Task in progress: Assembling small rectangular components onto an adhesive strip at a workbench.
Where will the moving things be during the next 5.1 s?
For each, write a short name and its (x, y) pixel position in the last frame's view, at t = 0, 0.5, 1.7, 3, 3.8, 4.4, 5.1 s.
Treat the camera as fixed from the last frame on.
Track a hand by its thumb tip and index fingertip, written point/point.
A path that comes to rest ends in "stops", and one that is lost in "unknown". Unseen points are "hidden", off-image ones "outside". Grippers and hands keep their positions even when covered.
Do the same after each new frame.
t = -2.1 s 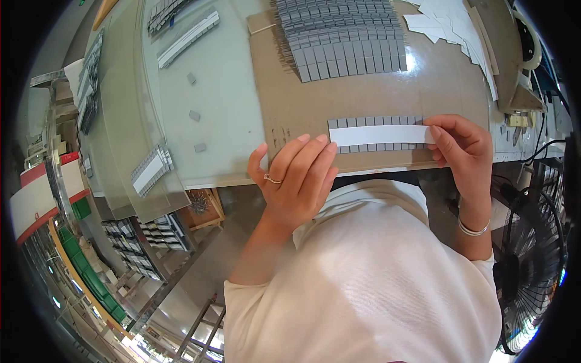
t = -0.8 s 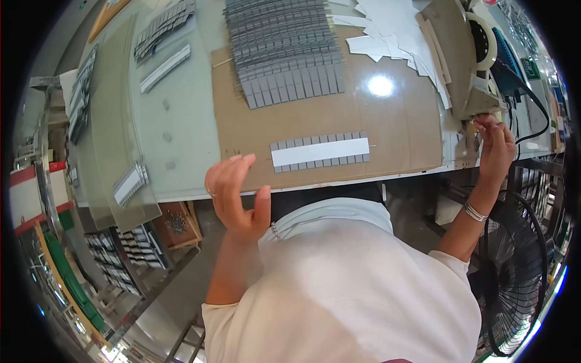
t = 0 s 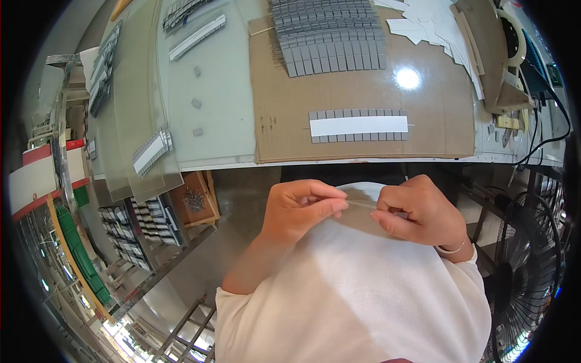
gray segmented component row: (359, 125) (359, 125) (359, 125) (359, 125) (359, 125) (359, 125) (319, 164)
white paper strip: (359, 125) (359, 125) (359, 125) (359, 125) (359, 125) (358, 125) (318, 164)
clear tape piece: (360, 205) (355, 194) (372, 171) (357, 135) (361, 134) (359, 134) hidden
left hand: (338, 204)/(343, 197) (319, 196)/(317, 195) (345, 184)/(342, 184) (314, 138)/(308, 140) (324, 151)/(324, 135) (320, 165)/(321, 139) (302, 169)/(309, 159)
right hand: (375, 216)/(394, 218) (384, 197)/(399, 190) (396, 193)/(404, 190) (403, 133)/(410, 134) (433, 149)/(437, 131) (400, 178)/(404, 130) (389, 187)/(378, 145)

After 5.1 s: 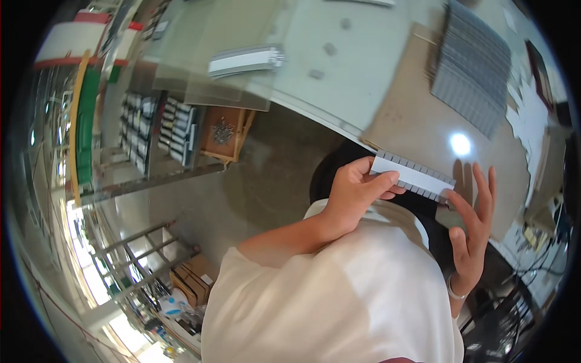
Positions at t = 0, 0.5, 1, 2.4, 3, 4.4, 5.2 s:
gray segmented component row: (413, 177) (246, 62) stops
white paper strip: (413, 177) (246, 60) stops
gray segmented component row: (466, 104) (466, 104) (464, 115) (458, 161) (458, 161) (449, 163) (447, 164)
white paper strip: hidden hidden hidden (483, 196) (498, 213) (430, 236) (458, 247)
left hand: (390, 171)/(395, 166) (210, 63)/(216, 64) (269, 78)/(259, 57) (423, 196)/(444, 189) (406, 188)/(423, 175) (442, 190)/(454, 191) (435, 194)/(449, 194)
right hand: (453, 229)/(455, 192) (465, 177)/(478, 148) (456, 159)/(473, 121) (497, 211)/(499, 197) (519, 242)/(516, 235) (457, 249)/(459, 244) (481, 268)/(481, 262)

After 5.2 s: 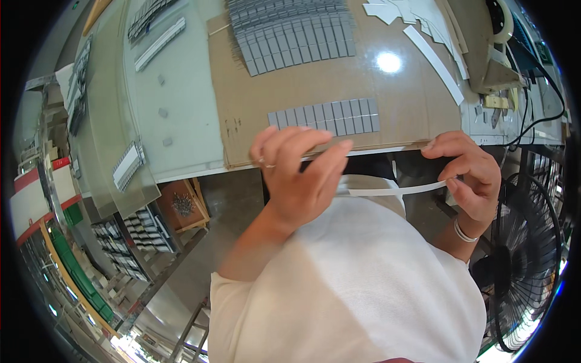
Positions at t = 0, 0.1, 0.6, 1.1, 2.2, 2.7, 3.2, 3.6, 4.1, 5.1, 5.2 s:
gray segmented component row: (324, 119) (324, 119) (322, 125) (308, 137) (313, 56) (113, 11) (158, 4) stops
white paper strip: (398, 191) (398, 191) (398, 80) (398, 80) (398, 80) (398, 80) (398, 80) (398, 80) (398, 80) (425, 110) (439, 109)
gray segmented component row: (299, 48) (299, 48) (299, 48) (299, 48) (299, 48) (299, 48) (299, 48) (299, 48) (300, 50) (309, 90) (311, 102)
left hand: (337, 155)/(345, 147) (322, 156)/(328, 145) (351, 158)/(354, 127) (329, 157)/(332, 132) (313, 152)/(284, 130) (253, 127)/(227, 108) (255, 131)/(232, 113) (244, 129)/(223, 110) (237, 131)/(233, 118) (326, 170)/(324, 119) (331, 181)/(329, 134)
right hand: (451, 187)/(446, 183) (448, 187)/(444, 182) (444, 112)/(450, 91) (383, 153)/(391, 143) (348, 29)/(363, 22) outside outside outside (342, 102)/(334, 51) (455, 145)/(458, 132) (476, 133)/(477, 120)

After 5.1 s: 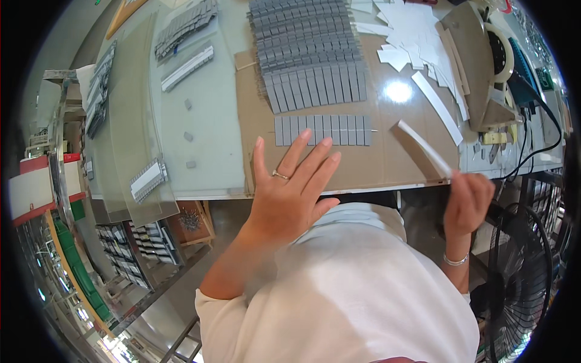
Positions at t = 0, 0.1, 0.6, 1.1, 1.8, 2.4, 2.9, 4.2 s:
white paper strip: (426, 149) (438, 148) (389, 128) (337, 154) (332, 154) stops
gray segmented component row: (322, 130) (324, 141) (332, 155) stops
clear tape piece: hidden hidden hidden hidden hidden hidden (479, 147) (347, 218)
left hand: (333, 202)/(334, 158) (337, 213)/(338, 170) (293, 189)/(289, 172) (292, 183)/(289, 175) (289, 186)/(282, 168) (279, 185)/(264, 163) (278, 190)/(259, 166) (312, 226)/(304, 225)
right hand: (453, 180)/(456, 168) (472, 169)/(474, 157) (444, 144)/(437, 126) (385, 140)/(378, 138) (508, 136)/(494, 124) (515, 82)/(507, 95) (499, 133)/(492, 133) (377, 222)/(384, 209)

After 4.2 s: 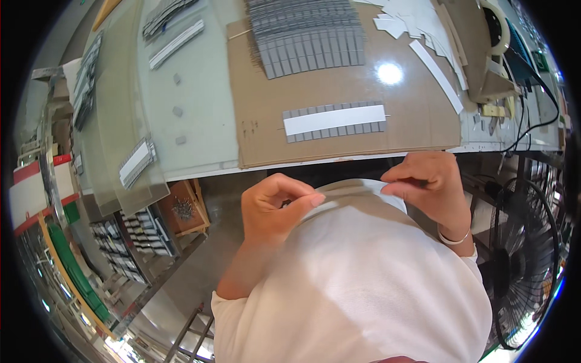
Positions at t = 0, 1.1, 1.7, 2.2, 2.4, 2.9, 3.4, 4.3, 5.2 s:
white paper strip: (334, 120) (334, 120) (334, 120) (336, 116) (323, 141) (155, 149) (134, 158) stops
white paper strip: (438, 75) (438, 75) (438, 75) (438, 75) (438, 75) (438, 75) (438, 75) (440, 110) (352, 186)
gray segmented component row: (334, 121) (334, 121) (334, 121) (337, 117) (324, 142) (157, 150) (137, 161) stops
clear tape piece: (352, 189) (335, 128) (342, 126) (339, 124) hidden hidden hidden hidden hidden
gray segmented component row: (314, 56) (314, 56) (314, 56) (314, 56) (314, 56) (314, 56) (315, 58) (338, 119) (337, 120)
left hand: (315, 197)/(307, 196) (292, 136)/(288, 137) (346, 155)/(350, 130) (285, 176)/(275, 158) (298, 179)/(298, 169) (138, 171)/(142, 164) (107, 184)/(104, 178) (336, 181)/(342, 149) (323, 152)/(332, 144)
right hand: (384, 192)/(390, 177) (380, 118)/(390, 120) (385, 160)/(388, 118) (387, 168)/(385, 118) (387, 176)/(377, 132) (387, 135)/(374, 94) (339, 104)/(336, 54) (461, 147)/(458, 133) (388, 180)/(388, 177)

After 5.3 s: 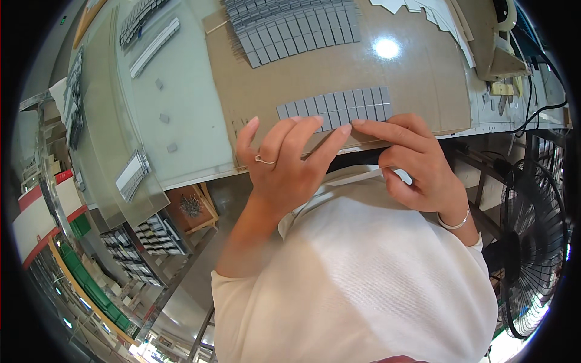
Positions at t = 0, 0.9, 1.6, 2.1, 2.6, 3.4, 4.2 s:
white paper strip: (356, 179) (343, 182) (351, 145) (355, 119) (394, 50) (455, 39) (455, 39)
gray segmented component row: (334, 110) (334, 112) (334, 111) (331, 111) (331, 111) (337, 114) (328, 122)
left hand: (323, 140)/(335, 130) (309, 147)/(317, 143) (310, 146)/(318, 141) (289, 148)/(287, 145) (285, 150)/(281, 148) (360, 148)/(363, 112) (314, 52)/(328, 15)
right hand: (396, 169)/(395, 167) (384, 174)/(384, 172) (381, 174)/(380, 171) (414, 103)/(403, 91) (458, 73)/(444, 53) (455, 91)/(461, 72) (419, 104)/(427, 88)

